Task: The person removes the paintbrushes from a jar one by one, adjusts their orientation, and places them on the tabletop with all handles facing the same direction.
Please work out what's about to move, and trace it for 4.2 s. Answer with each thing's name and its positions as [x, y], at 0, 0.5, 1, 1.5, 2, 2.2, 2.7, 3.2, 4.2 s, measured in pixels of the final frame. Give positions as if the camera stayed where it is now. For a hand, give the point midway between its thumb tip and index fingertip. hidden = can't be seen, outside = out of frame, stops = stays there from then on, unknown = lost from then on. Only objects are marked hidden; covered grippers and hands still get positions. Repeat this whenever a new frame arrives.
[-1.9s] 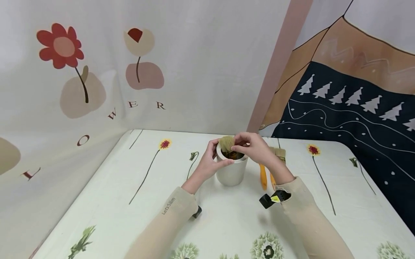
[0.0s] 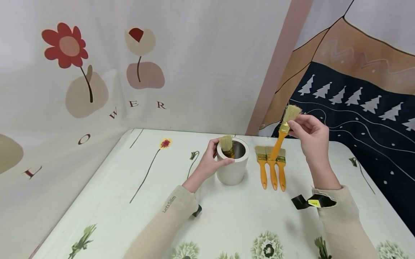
orange-handled paintbrush: [283, 132] [291, 142] [294, 152] [293, 162] [291, 168] stops
right hand: [286, 119] [292, 129] [294, 137] [292, 148] [290, 156] [288, 157] [288, 159] [290, 152] [275, 139]

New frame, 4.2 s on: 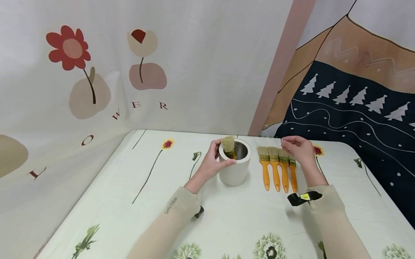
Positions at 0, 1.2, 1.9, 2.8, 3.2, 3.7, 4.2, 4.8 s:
right hand: [278, 140] [257, 137] [250, 139] [239, 140] [231, 142] [227, 149] [225, 152] [224, 153]

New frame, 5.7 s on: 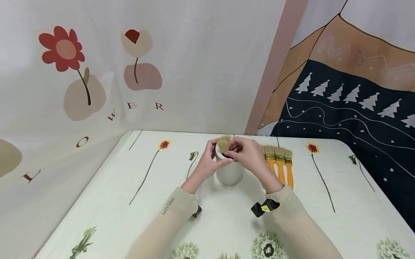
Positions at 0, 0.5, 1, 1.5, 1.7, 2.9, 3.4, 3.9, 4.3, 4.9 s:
orange-handled paintbrush: [224, 147] [226, 146] [229, 144] [237, 140] [239, 138] [278, 122] [292, 123] [300, 128] [303, 136] [306, 150]
right hand: [221, 152] [222, 149] [227, 143] [236, 134] [239, 130] [283, 112] [298, 113] [305, 116] [307, 123] [307, 137]

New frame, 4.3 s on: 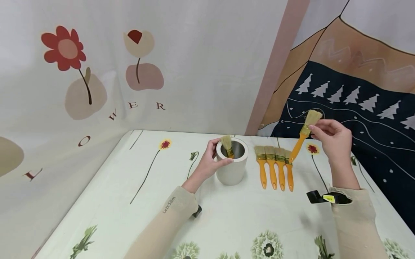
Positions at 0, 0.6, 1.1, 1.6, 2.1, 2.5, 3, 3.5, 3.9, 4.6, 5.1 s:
orange-handled paintbrush: [303, 136] [306, 150] [302, 163] [299, 170] stops
right hand: [308, 123] [307, 137] [302, 149] [298, 158] [296, 160] [297, 160] [298, 156] [293, 147] [281, 139] [249, 132] [230, 135]

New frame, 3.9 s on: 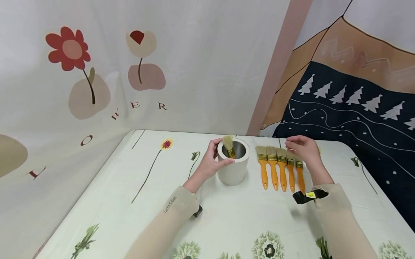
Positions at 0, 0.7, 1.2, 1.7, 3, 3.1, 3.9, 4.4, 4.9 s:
orange-handled paintbrush: [230, 147] [230, 147] [230, 147] [228, 148] [227, 148] [228, 146] [251, 126] [292, 127] [316, 153]
right hand: [282, 140] [250, 133] [231, 135] [223, 139] [223, 144] [225, 142] [254, 113] [299, 110] [318, 136]

